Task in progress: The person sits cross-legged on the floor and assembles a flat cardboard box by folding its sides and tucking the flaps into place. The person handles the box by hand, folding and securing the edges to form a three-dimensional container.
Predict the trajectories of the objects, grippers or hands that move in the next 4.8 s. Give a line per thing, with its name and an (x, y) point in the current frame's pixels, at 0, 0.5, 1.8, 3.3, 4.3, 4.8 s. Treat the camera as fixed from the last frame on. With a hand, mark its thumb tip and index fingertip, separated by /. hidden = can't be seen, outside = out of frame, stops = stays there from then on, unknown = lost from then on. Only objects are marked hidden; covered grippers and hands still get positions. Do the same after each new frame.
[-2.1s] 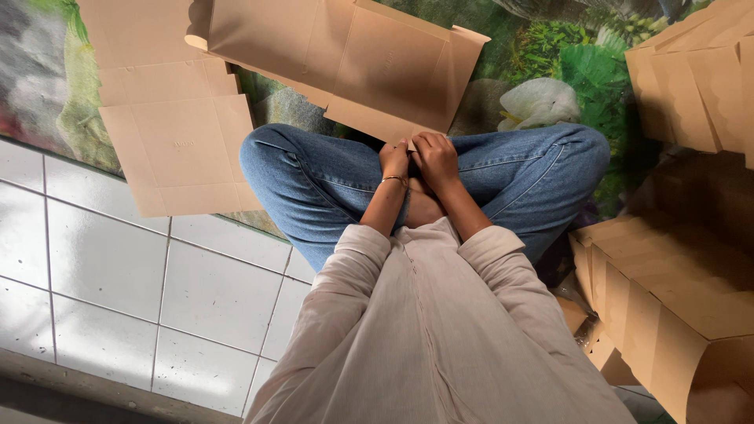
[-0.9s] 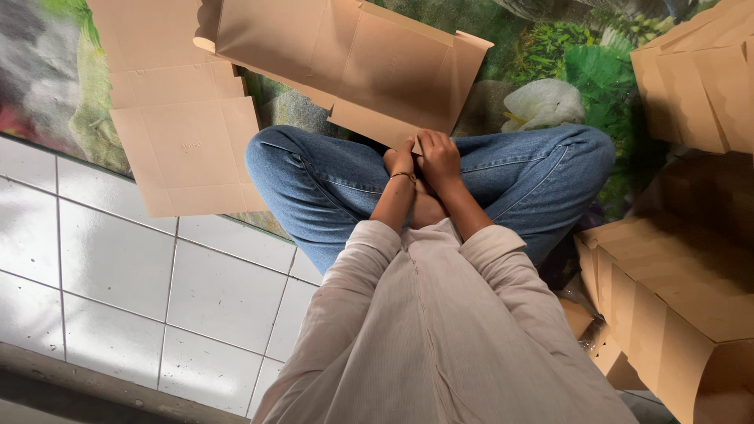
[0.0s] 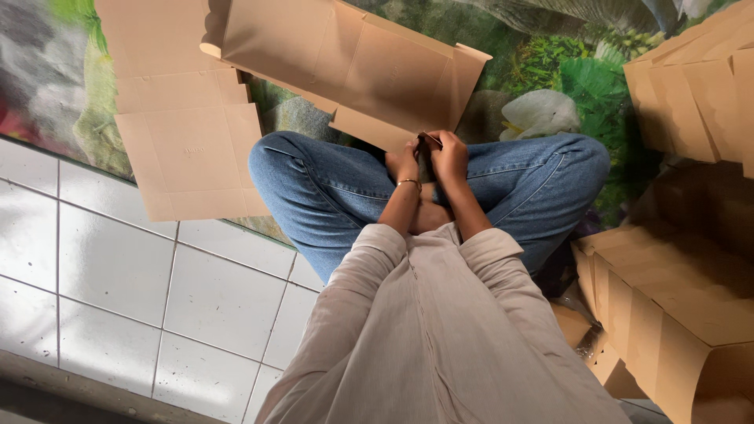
brown cardboard box with scalloped lid: (345, 61) (380, 15) (418, 28) (418, 24) (405, 26) (401, 33)
left hand: (412, 137)/(402, 142) (364, 105)/(345, 83) (368, 101)/(359, 127) (374, 97)/(371, 97) (438, 126)/(437, 123) (448, 125)/(442, 126)
right hand: (427, 139)/(428, 135) (443, 147)/(431, 125) (473, 113)/(473, 112) (450, 122)/(459, 111) (440, 137)/(447, 148) (438, 147)/(446, 141)

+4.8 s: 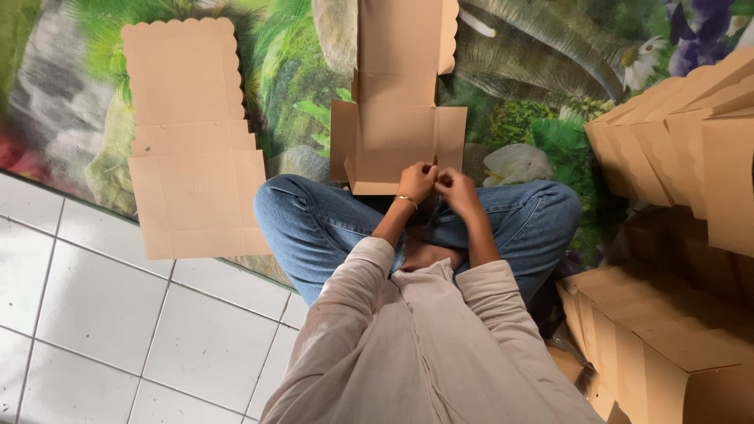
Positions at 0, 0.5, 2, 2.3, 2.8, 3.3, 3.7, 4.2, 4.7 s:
left hand: (438, 167)/(433, 168) (437, 166)/(431, 170) (433, 164)/(430, 170) (438, 173)/(430, 171) (416, 175)/(413, 179) (408, 183)/(402, 180) (404, 176)/(401, 180) (425, 170)/(421, 173) (427, 168)/(425, 172)
right hand: (430, 184)/(437, 180) (445, 171)/(450, 174) (434, 166)/(434, 170) (438, 165)/(436, 169) (431, 169)/(429, 173) (413, 180)/(418, 188) (419, 177)/(425, 188) (431, 171)/(432, 173) (430, 170)/(430, 173)

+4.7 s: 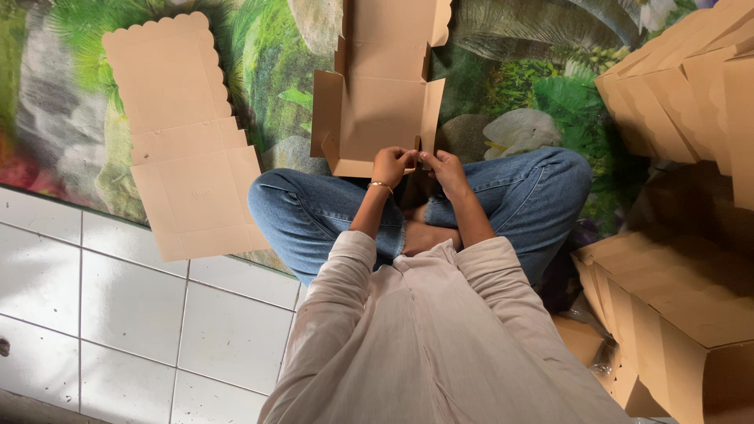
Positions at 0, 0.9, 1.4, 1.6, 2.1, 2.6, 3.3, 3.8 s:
brown cardboard box with scalloped lid: (385, 71) (388, 75) (387, 73) (387, 73) (384, 72) (382, 75) (395, 77) (400, 79)
left hand: (418, 152)/(416, 156) (429, 154)/(428, 152) (432, 158)/(432, 152) (430, 154)/(430, 150) (434, 153)/(434, 148) (371, 147)/(374, 135) (374, 172)/(366, 170) (383, 170)/(376, 170)
right hand: (421, 153)/(422, 156) (432, 155)/(437, 154) (433, 155)/(438, 155) (436, 156)/(440, 154) (435, 152)/(437, 154) (430, 154)/(439, 157) (382, 176)/(382, 173) (388, 167)/(395, 174)

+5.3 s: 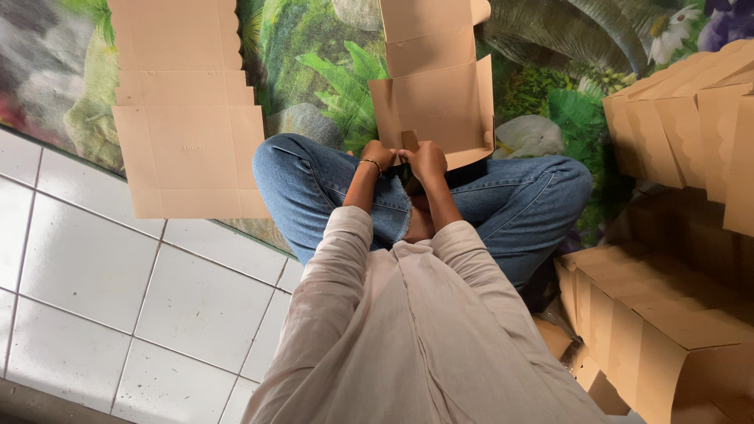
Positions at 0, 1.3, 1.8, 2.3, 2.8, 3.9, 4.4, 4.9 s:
brown cardboard box with scalloped lid: (432, 64) (435, 59) (436, 60) (435, 59) (438, 60) (435, 63) (437, 61) (449, 61)
right hand: (403, 151)/(413, 151) (405, 151)/(411, 155) (405, 150)/(412, 153) (405, 151)/(415, 153) (412, 151)/(415, 156) (411, 146)/(410, 148) (414, 141)/(410, 140) (424, 166)/(417, 158)

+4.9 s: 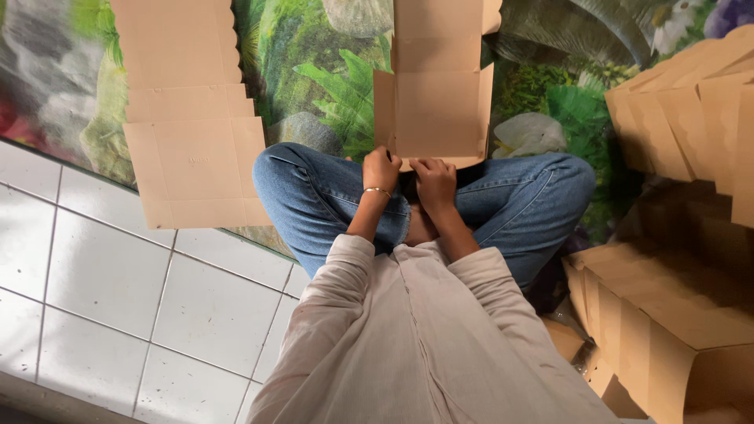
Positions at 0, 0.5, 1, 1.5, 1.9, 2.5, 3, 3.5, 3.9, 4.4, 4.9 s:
brown cardboard box with scalloped lid: (437, 65) (454, 66) (454, 65) (454, 66) (452, 66) (441, 66) (440, 66) (437, 66) (439, 66) (437, 66) (442, 62)
left hand: (394, 156)/(388, 159) (394, 152)/(389, 153) (393, 149)/(386, 152) (399, 137)/(387, 145) (390, 141)/(387, 139) (401, 147)/(396, 148) (401, 150)/(397, 150) (398, 148)/(393, 150) (401, 147)/(397, 149) (396, 147)/(392, 148) (393, 142)/(384, 140)
right hand: (417, 170)/(409, 163) (411, 164)/(405, 158) (409, 163)/(403, 159) (393, 159)/(406, 147) (402, 146)/(404, 146) (404, 154)/(406, 148) (401, 154)/(401, 150) (397, 151)/(398, 149) stops

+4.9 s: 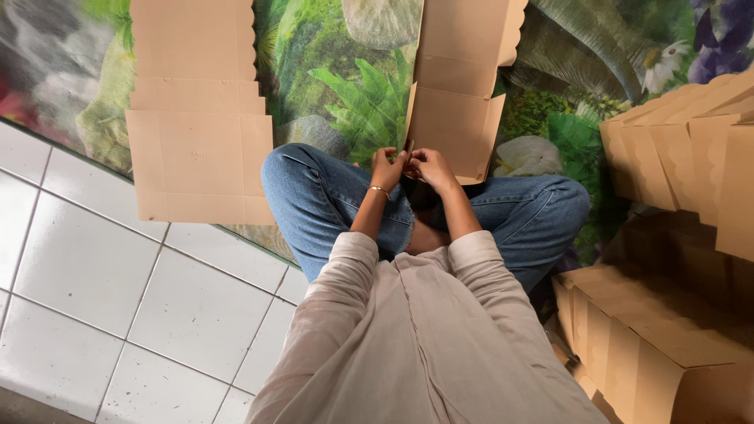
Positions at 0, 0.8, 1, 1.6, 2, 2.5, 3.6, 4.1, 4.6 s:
left hand: (404, 152)/(394, 150) (408, 147)/(398, 135) (408, 146)/(398, 134) (408, 148)/(398, 134) (407, 147)/(396, 132) (407, 149)/(395, 132) stops
right hand: (407, 160)/(405, 157) (397, 161)/(396, 157) (395, 158)/(394, 155) (393, 161)/(392, 155) (395, 163)/(393, 159) (395, 168)/(392, 161) stops

